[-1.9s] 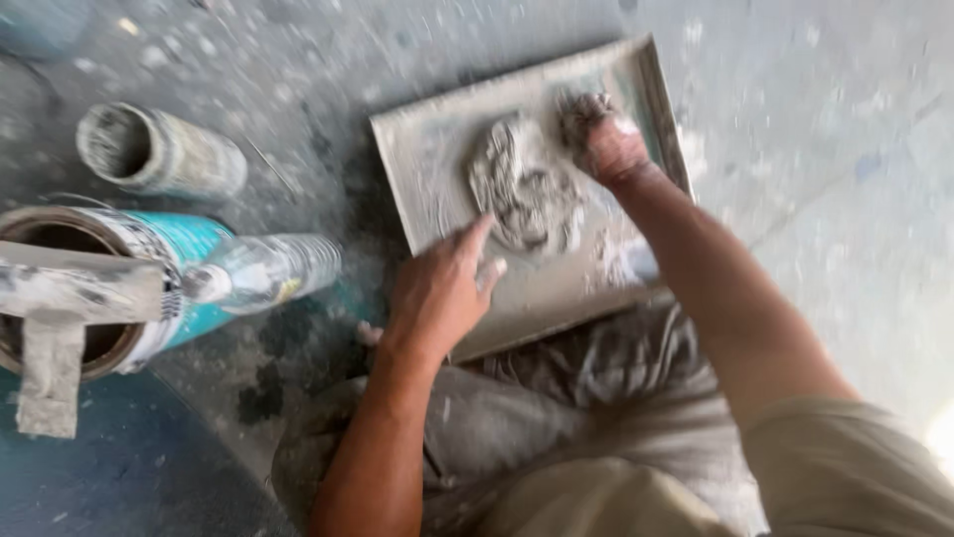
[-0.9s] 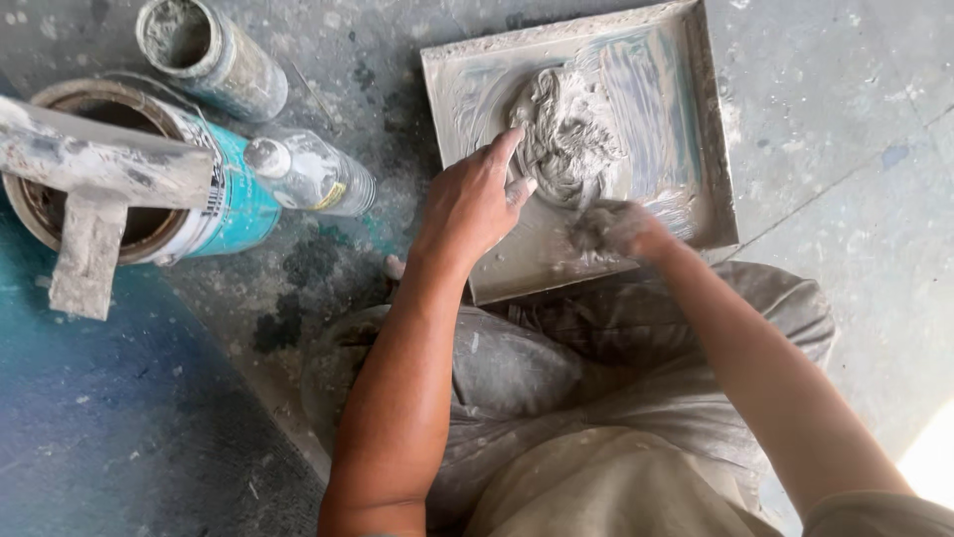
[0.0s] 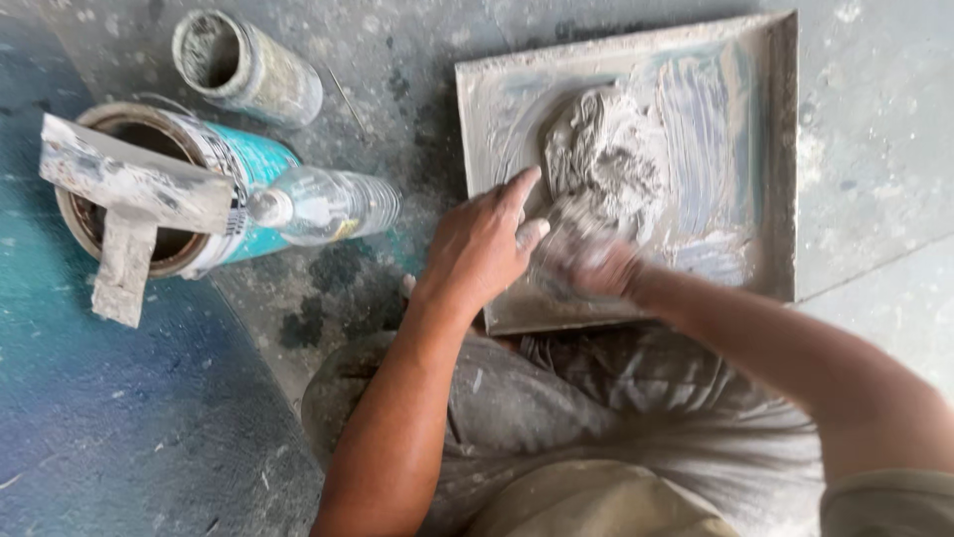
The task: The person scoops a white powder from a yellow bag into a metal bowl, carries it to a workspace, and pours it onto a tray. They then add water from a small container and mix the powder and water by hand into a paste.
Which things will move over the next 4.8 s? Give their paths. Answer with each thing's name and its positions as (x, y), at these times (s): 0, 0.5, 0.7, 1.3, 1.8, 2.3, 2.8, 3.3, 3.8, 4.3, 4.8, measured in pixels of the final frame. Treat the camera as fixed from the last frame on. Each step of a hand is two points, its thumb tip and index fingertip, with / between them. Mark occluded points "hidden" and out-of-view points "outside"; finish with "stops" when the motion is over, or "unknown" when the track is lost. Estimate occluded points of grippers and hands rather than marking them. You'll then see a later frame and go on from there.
lump of grey paste: (604, 161) (604, 160) (600, 152) (624, 176) (601, 223) (619, 186) (634, 174) (632, 224) (627, 174) (621, 149) (596, 164)
left hand: (544, 223)/(532, 164) (551, 228)/(542, 162) (561, 235)/(553, 169) (558, 214)/(546, 147) (545, 182)/(521, 122) (560, 209)/(543, 143) (548, 208)/(534, 146) (537, 194)/(519, 134) (551, 218)/(537, 157) (534, 202)/(513, 143) (534, 221)/(515, 157)
right hand: (556, 236)/(537, 256) (669, 251)/(670, 245) (603, 246)/(581, 232) (658, 143)/(674, 141) (758, 101)/(758, 117) (637, 258)/(605, 233) (627, 116)/(657, 115) (740, 112)/(746, 124) (670, 167)/(707, 159) (589, 175)/(587, 157) (556, 102)/(553, 98)

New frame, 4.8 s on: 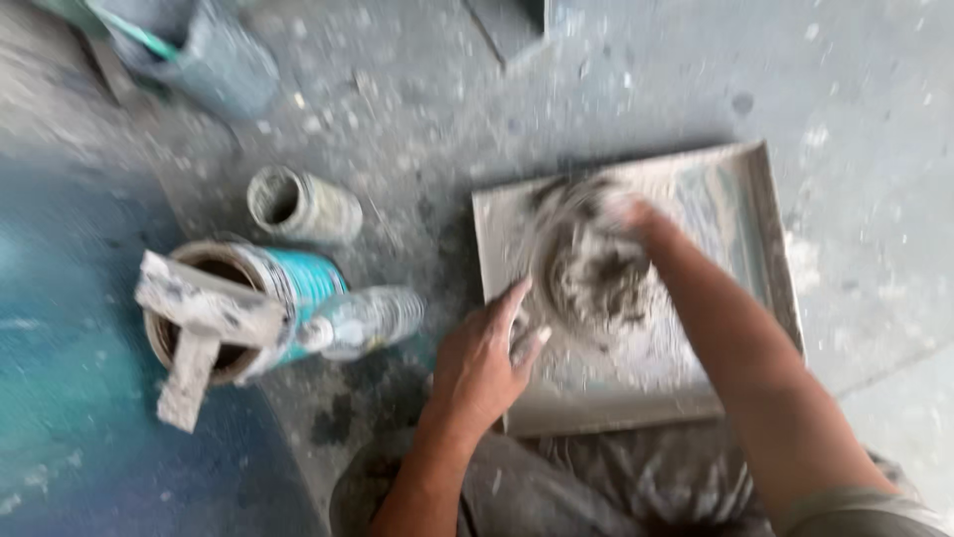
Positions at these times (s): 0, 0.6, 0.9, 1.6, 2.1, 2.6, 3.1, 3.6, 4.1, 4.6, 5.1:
lump of grey paste: (601, 274) (622, 270) (626, 261) (621, 266) (600, 272) (616, 277) (631, 274) (628, 278) (610, 262) (624, 285) (612, 292)
left hand: (543, 332)/(523, 275) (553, 315)/(530, 264) (548, 296)/(527, 248) (557, 318)/(532, 266) (541, 312)/(521, 261) (518, 300)/(509, 259) (517, 288)/(521, 241) (520, 305)/(526, 243) (519, 304)/(516, 244) (520, 317)/(498, 257) (472, 330)/(446, 270)
right hand: (565, 212)/(562, 206) (610, 214)/(628, 185) (520, 300)/(524, 275) (703, 281)/(721, 271) (578, 226)/(563, 218) (639, 246)/(642, 221) (555, 335)/(551, 304) (706, 270)/(721, 245) (609, 188)/(594, 192) (673, 266)/(659, 235) (597, 184)/(619, 167)

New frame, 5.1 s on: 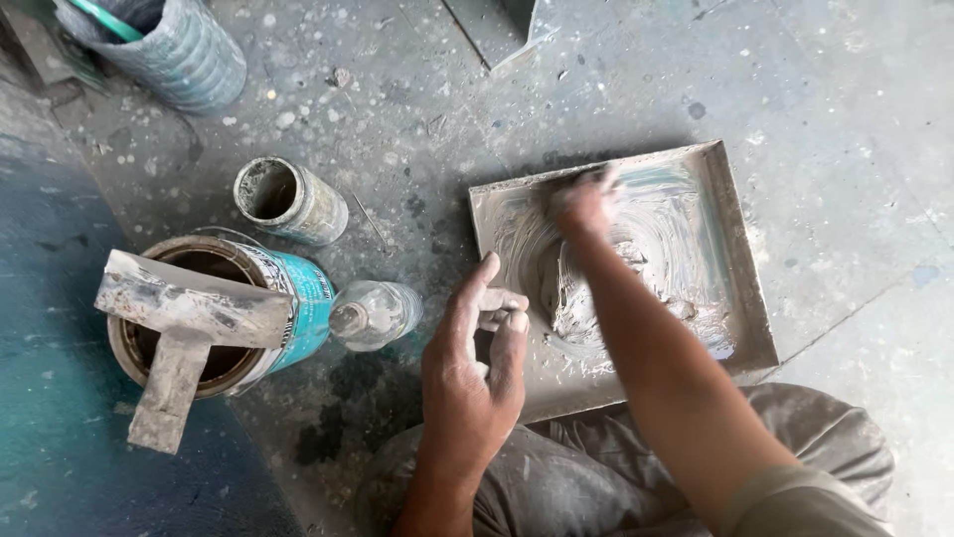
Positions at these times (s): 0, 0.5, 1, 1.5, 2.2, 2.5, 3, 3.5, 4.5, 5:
lump of grey paste: (584, 291) (607, 262) (597, 267) (602, 264) (617, 281) (623, 298) (601, 275) (609, 280) (576, 285) (604, 263)
left hand: (518, 316)/(490, 258) (493, 294)/(463, 239) (520, 264)/(499, 214) (525, 269)/(512, 215) (535, 270)/(524, 218) (525, 273)/(512, 221) (528, 267)/(519, 216) (526, 267)/(515, 212) (515, 276)/(505, 223) (523, 276)/(508, 221)
right hand: (567, 191)/(584, 176) (503, 213)/(500, 198) (512, 347)/(491, 317) (586, 363)/(551, 357) (628, 256)/(632, 246) (686, 246)/(688, 254) (668, 277)/(673, 279) (710, 233)/(696, 241) (576, 295)/(561, 285) (526, 231)/(548, 193)

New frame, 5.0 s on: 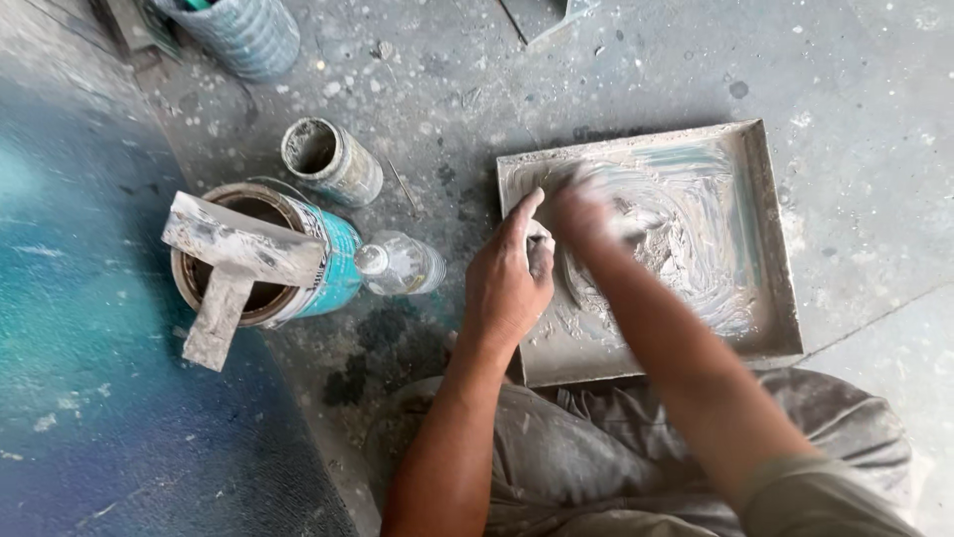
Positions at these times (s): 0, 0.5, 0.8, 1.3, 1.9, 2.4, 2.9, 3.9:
lump of grey paste: (634, 246) (614, 241) (623, 245) (597, 237) (608, 249) (624, 237) (624, 240) (611, 246)
left hand: (546, 243)/(533, 188) (544, 238)/(532, 186) (548, 253)/(541, 202) (542, 248)/(534, 193) (550, 260)/(537, 203) (532, 239)/(511, 187) (555, 247)/(547, 192) (554, 253)/(542, 197)
right hand: (557, 211)/(582, 174) (660, 267)/(653, 248) (702, 243)/(710, 238) (585, 223)/(577, 191) (639, 164)/(661, 167) (569, 290)/(553, 287) (690, 212)/(699, 208) (643, 233)/(636, 212)

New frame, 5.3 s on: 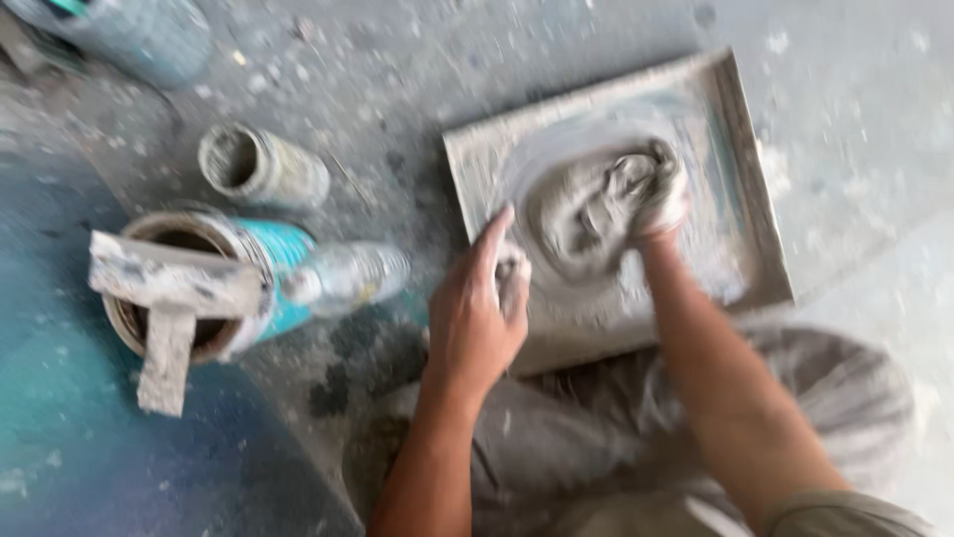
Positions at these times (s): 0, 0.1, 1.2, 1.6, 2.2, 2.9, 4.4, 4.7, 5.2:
white bottle cap: (300, 285) (300, 285) (300, 285) (300, 285) (300, 285) (300, 285) (300, 285) (300, 285) (298, 255)
lump of grey paste: (589, 210) (586, 201) (600, 213) (596, 202) (600, 197) (601, 208) (589, 199) (590, 191) (590, 184)
left hand: (522, 266)/(503, 206) (518, 260)/(499, 201) (499, 223)/(472, 163) (505, 209)/(481, 154) (521, 241)/(506, 178) (472, 245)/(438, 186) (503, 225)/(483, 163) (499, 229)/(479, 166) (297, 246)/(267, 220)
right hand: (643, 155)/(639, 139) (616, 131)/(604, 118) (503, 262)/(498, 221) (652, 218)/(619, 207) (647, 136)/(652, 119) (625, 133)/(638, 124) (646, 140)/(628, 146) (587, 220)/(589, 210) (581, 245)/(595, 204)

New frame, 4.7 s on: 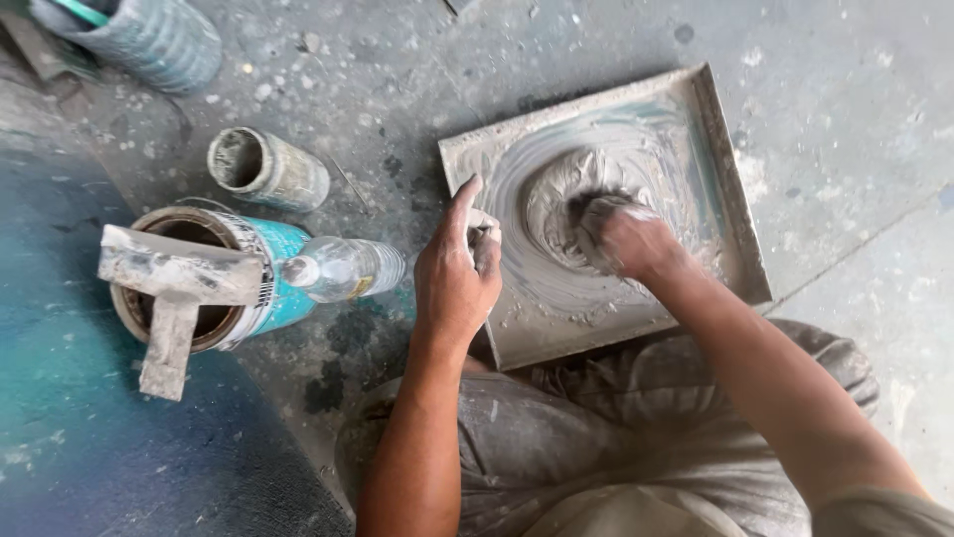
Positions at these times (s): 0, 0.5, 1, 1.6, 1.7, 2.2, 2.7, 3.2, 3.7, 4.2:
clear plastic water bottle: (346, 268) (346, 268) (346, 268) (346, 268) (346, 268) (346, 268) (386, 227) (482, 233) (491, 235) (414, 221)
white bottle cap: (300, 270) (300, 251) (299, 238) (292, 245) (282, 250) hidden hidden hidden hidden hidden
left hand: (493, 236)/(475, 176) (301, 249)/(273, 225) (303, 237)/(296, 219) (307, 247)/(283, 232) (296, 247)/(259, 243) (361, 283)/(286, 260) (419, 248)/(359, 197) (452, 256)/(453, 205) (456, 265)/(454, 207) (428, 257)/(391, 192)
right hand: (579, 231)/(581, 222) (573, 255)/(587, 216) (628, 194)/(637, 181) (568, 267)/(578, 212) (562, 264)/(565, 212) (585, 242)/(573, 206) (582, 248)/(569, 208) (555, 272)/(552, 221) (559, 260)/(553, 232) (584, 202)/(565, 189)

